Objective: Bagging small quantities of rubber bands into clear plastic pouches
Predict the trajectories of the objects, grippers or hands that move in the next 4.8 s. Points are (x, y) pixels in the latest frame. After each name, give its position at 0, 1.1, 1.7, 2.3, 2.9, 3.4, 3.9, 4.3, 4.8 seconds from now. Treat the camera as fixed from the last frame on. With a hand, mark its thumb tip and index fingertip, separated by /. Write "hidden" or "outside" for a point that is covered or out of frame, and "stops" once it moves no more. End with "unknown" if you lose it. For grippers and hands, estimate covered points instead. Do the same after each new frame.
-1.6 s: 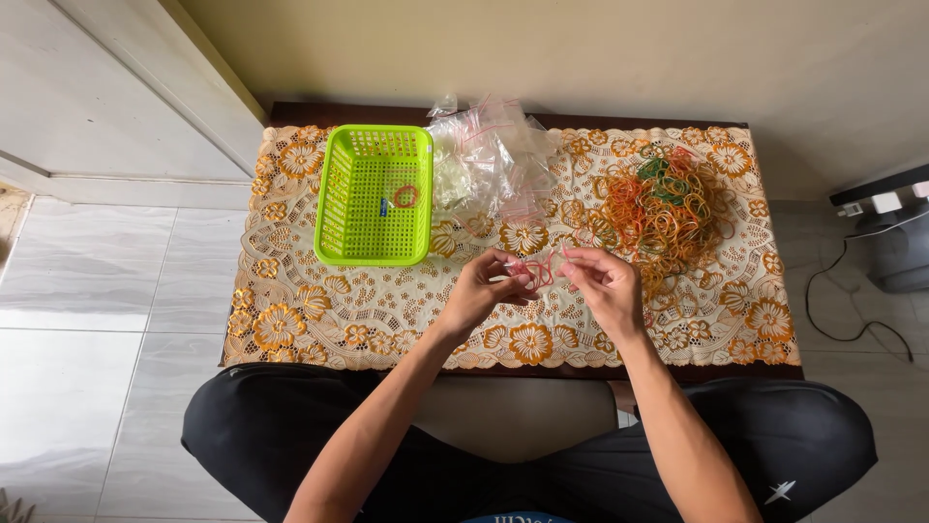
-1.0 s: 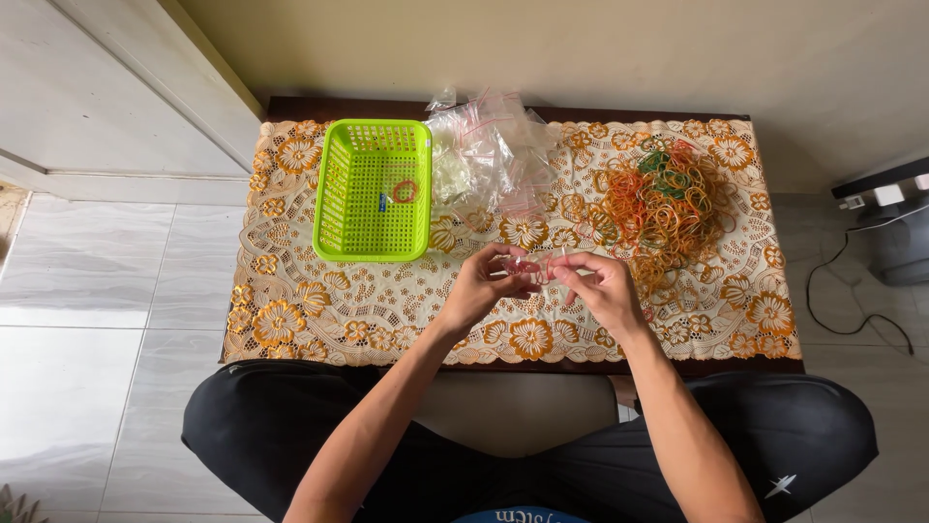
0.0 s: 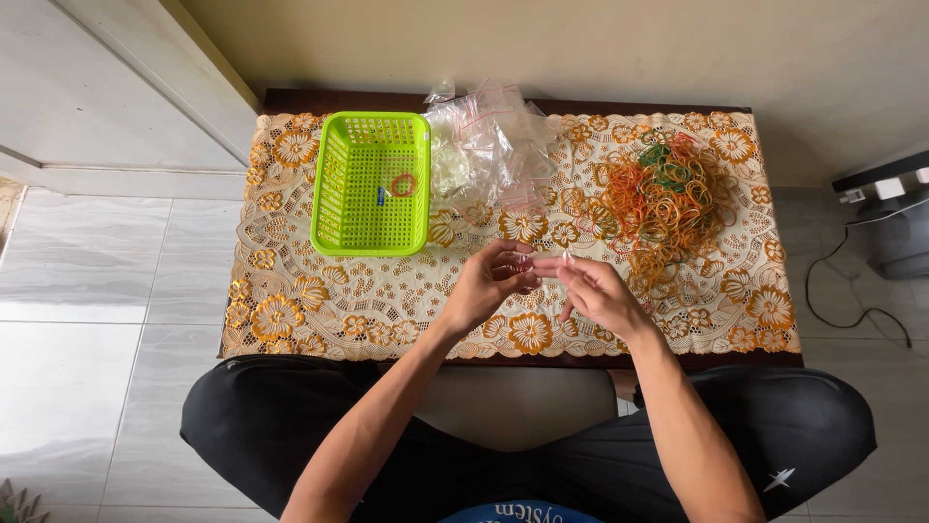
clear pouch with red rubber bands: (539, 264) (534, 280) (534, 288) stops
left hand: (535, 280)/(531, 252) (537, 275)/(538, 272) (534, 279)/(533, 274) (528, 273)/(528, 270) (532, 277)/(533, 273) stops
right hand: (557, 276)/(534, 266) (538, 279)/(539, 269) (544, 276)/(539, 275) (547, 274)/(542, 272) (544, 276)/(540, 274) (545, 277)/(542, 276) (548, 277)/(543, 278) (543, 281)/(541, 283) (545, 284)/(541, 292)

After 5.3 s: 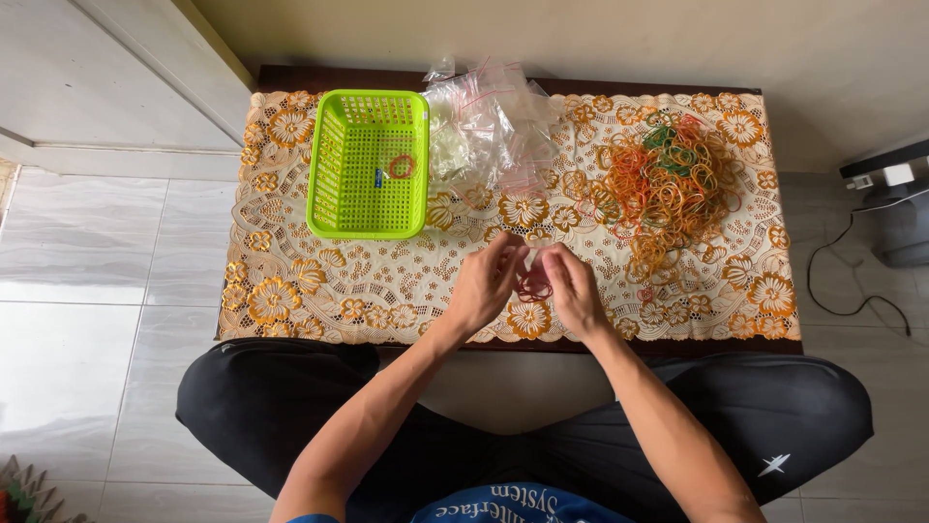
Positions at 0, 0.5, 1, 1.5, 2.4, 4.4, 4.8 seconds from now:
clear pouch with red rubber bands: (533, 278) (529, 272) (528, 272) (532, 263) (398, 161) stops
left hand: (524, 253)/(528, 255) (517, 263)/(526, 260) (518, 269)/(524, 266) (522, 262)/(525, 254) (393, 163)/(391, 153) unknown
right hand: (546, 260)/(532, 272) (527, 268)/(512, 269) (531, 275)/(516, 276) (535, 268)/(519, 269) (515, 276)/(522, 279) (520, 271)/(524, 278) (533, 208)/(526, 199)

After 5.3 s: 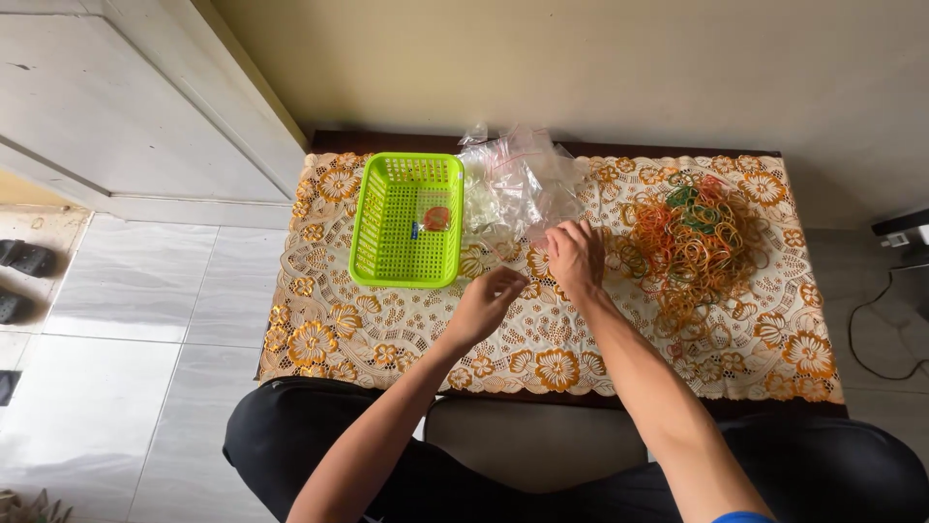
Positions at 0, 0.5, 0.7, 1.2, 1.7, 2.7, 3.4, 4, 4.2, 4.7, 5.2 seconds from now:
small clear zip pouch: (546, 234) (542, 267) (560, 299) (568, 317) (575, 308) (562, 317) (556, 325) (546, 303) (546, 302) (547, 305) (551, 309)
left hand: (526, 284)/(527, 282) (545, 293)/(550, 285) (571, 314)/(567, 309) (561, 322)/(557, 331) (570, 341)/(570, 282) (559, 327)/(565, 293) (567, 342)/(569, 309) (553, 316)/(548, 295) (553, 314)/(548, 293) (554, 318)/(548, 298) (561, 322)/(555, 300)
right hand: (551, 235)/(548, 234) (561, 278)/(562, 276) (568, 314)/(565, 306) (576, 318)/(576, 312) (578, 308)/(578, 303) (564, 319)/(561, 323) (562, 321)/(571, 342) (638, 282)/(636, 281) (685, 301)/(691, 296) (690, 302)/(696, 299) (653, 285)/(657, 274)

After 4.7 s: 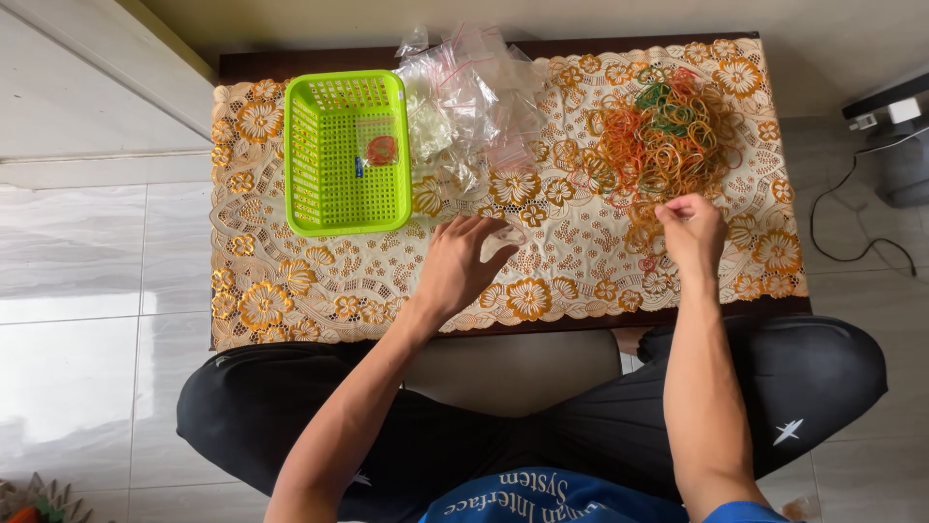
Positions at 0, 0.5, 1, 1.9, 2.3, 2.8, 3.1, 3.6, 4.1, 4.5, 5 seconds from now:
small clear zip pouch: (504, 237) (509, 242) (516, 243) (519, 242) (518, 251) (514, 229) (500, 218) (510, 240) (515, 244) (513, 245) (520, 257)
red rubber band: hidden (616, 205) (517, 240) hidden hidden hidden hidden hidden hidden hidden hidden
red rubber band: hidden hidden hidden hidden hidden hidden hidden (621, 203) (630, 200) (581, 220) (525, 258)
left hand: (512, 251)/(505, 229) (520, 254)/(512, 230) (522, 258)/(517, 231) (519, 256)/(517, 231) (526, 265)/(527, 240) (520, 243)/(515, 217) (510, 233)/(504, 204) (513, 251)/(513, 222) (519, 256)/(521, 229) (518, 260)/(518, 235) (524, 268)/(525, 246)
right hand: (658, 213)/(664, 209) (618, 202)/(622, 188) (524, 240)/(521, 241) (549, 240)/(520, 241) (523, 251)/(539, 283) (598, 241)/(575, 230) (678, 236)/(672, 223) (632, 215)/(638, 212) (639, 201)/(643, 198) (590, 218)/(591, 213) (528, 260)/(527, 261)

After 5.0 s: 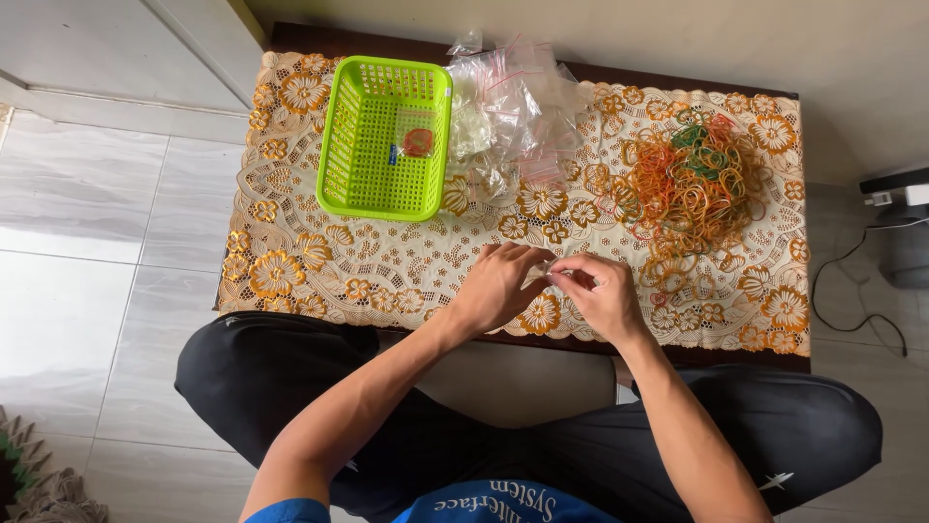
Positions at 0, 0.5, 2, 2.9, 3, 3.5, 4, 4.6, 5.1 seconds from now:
small clear zip pouch: (544, 270) (549, 281) (555, 248) (547, 255) (553, 248) (535, 243) (543, 247) (542, 252) (553, 261)
red rubber band: hidden hidden hidden hidden hidden hidden (658, 251) (604, 246) (556, 265)
left hand: (547, 282)/(551, 260) (544, 290)/(554, 268) (545, 249)/(547, 245) (546, 265)/(548, 242) (543, 257)/(542, 239) (538, 255)/(539, 239) (541, 258)/(540, 243) (543, 263)/(546, 245) (547, 270)/(552, 253)
right hand: (552, 274)/(550, 275) (540, 285)/(554, 309) (581, 265)/(573, 243) (569, 278)/(555, 256) (587, 268)/(575, 246) (645, 262)/(648, 272) (667, 251)/(661, 249) (615, 245)/(611, 237) (561, 266)/(554, 263)

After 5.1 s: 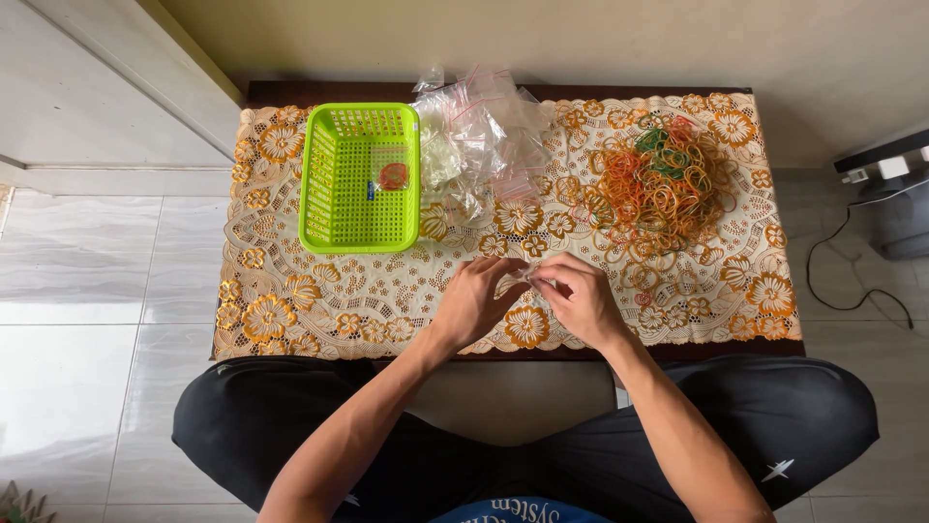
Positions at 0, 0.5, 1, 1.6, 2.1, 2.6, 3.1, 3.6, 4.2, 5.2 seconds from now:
small clear zip pouch: (528, 276) (527, 296) (519, 279) (520, 275) (528, 288) (528, 291) (494, 244) (476, 234) (507, 253) (527, 286)
left hand: (522, 285)/(525, 268) (521, 303)/(535, 284) (520, 283)/(526, 272) (522, 286)/(527, 267) (528, 296)/(536, 276) (532, 301)/(538, 284) (491, 240)/(502, 238) (462, 222)/(482, 215) (512, 255)/(516, 255) (538, 296)/(541, 275)
right hand: (538, 280)/(530, 278) (516, 307)/(523, 320) (538, 289)/(527, 281) (552, 283)/(534, 271) (532, 300)/(521, 296) (532, 301)/(523, 304) (626, 278)/(637, 278) (634, 288)/(636, 286) (600, 254)/(603, 245) (520, 291)/(532, 315)

